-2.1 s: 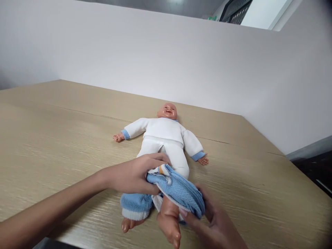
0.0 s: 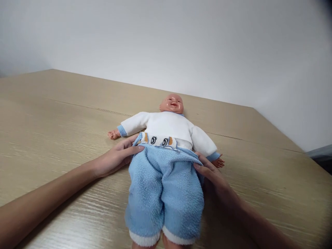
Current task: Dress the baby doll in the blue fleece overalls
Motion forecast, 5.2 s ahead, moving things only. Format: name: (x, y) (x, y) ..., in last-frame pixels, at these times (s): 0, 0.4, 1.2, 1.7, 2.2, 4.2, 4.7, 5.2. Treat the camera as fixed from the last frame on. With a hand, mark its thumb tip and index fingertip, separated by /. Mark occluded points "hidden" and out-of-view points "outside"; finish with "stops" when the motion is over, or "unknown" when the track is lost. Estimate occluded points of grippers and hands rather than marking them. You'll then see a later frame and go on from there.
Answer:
blue fleece overalls: (164, 182) (163, 167) (163, 170) (165, 175) (165, 172) (168, 170) (162, 169) (166, 172)
left hand: (147, 147)/(153, 140) (158, 132)/(155, 130) (154, 132)/(150, 133) (150, 137)/(148, 137) unknown
right hand: (193, 163)/(190, 165) (186, 143)/(190, 141) (191, 138)/(189, 145) (193, 139)/(186, 139) (196, 141)/(190, 139) (198, 147)/(199, 156) (198, 150)/(196, 152) (200, 146)/(196, 144)

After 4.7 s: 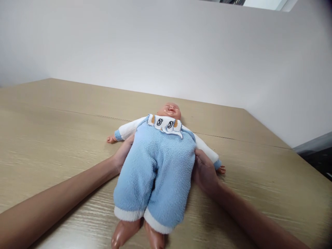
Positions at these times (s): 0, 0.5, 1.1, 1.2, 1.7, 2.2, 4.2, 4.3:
blue fleece overalls: (158, 169) (161, 170) (157, 174) (157, 175) (158, 174) (161, 171) (156, 160) (156, 160)
right hand: (190, 149)/(189, 151) (192, 146)/(189, 144) (186, 143)/(186, 147) (185, 145)/(184, 151) (188, 142)/(183, 135) (189, 138)/(183, 134) (130, 123)/(129, 120) (131, 120)/(130, 117)

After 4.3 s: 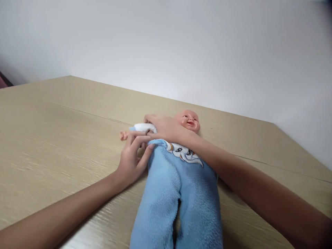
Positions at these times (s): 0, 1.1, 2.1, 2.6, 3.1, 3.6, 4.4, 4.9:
blue fleece overalls: (179, 196) (180, 204) (180, 199) (181, 198) stops
left hand: (152, 144)/(153, 142) (148, 139)/(149, 142) (164, 132)/(160, 133) unknown
right hand: (147, 133)/(146, 129) (165, 140)/(173, 147) (171, 137)/(175, 140) (176, 136)/(174, 133) (177, 135)/(177, 131) (181, 136)/(186, 140) (178, 139)/(184, 143) (179, 138)/(182, 143)

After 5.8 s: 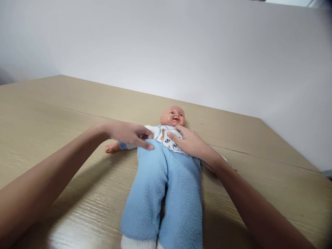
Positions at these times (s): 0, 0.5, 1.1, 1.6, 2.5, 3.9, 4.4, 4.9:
blue fleece overalls: (167, 185) (166, 186) (166, 187) (165, 187) (166, 192) (163, 188) stops
left hand: (156, 151)/(145, 145) (144, 157)/(140, 149) (153, 128)/(150, 128) (199, 149)/(198, 142) (211, 162)/(208, 157) (195, 134)/(190, 134) (188, 131)/(190, 129) (189, 134)/(193, 132)
right hand: (168, 132)/(172, 137) (167, 132)/(171, 135) (193, 148)/(194, 142) (223, 175)/(222, 163) (196, 154)/(198, 141) unknown

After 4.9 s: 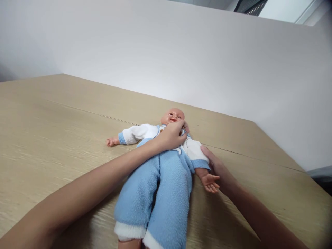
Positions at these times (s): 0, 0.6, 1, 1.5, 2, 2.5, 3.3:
left hand: (185, 133)/(188, 132) (190, 136)/(189, 135) (192, 135)/(190, 132) (195, 156)/(189, 155) (200, 155)/(195, 154) (194, 154)/(197, 151) (198, 164)/(206, 146)
right hand: (198, 145)/(192, 147) (217, 162)/(218, 159) (203, 174)/(202, 161) (193, 159)/(192, 167) (198, 156)/(195, 161) (200, 163)/(204, 159) (221, 171)/(226, 153)

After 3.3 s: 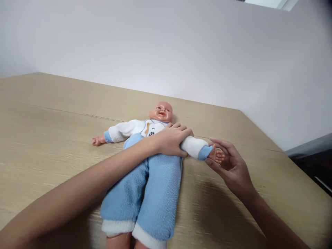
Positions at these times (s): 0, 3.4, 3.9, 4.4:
baby doll in white outfit: (154, 150) (127, 124) (136, 128) (146, 133)
blue fleece overalls: (147, 181) hidden hidden (134, 169)
right hand: (206, 158)/(211, 141) (150, 142)/(151, 142) (168, 157)/(167, 151) (179, 168)/(193, 179)

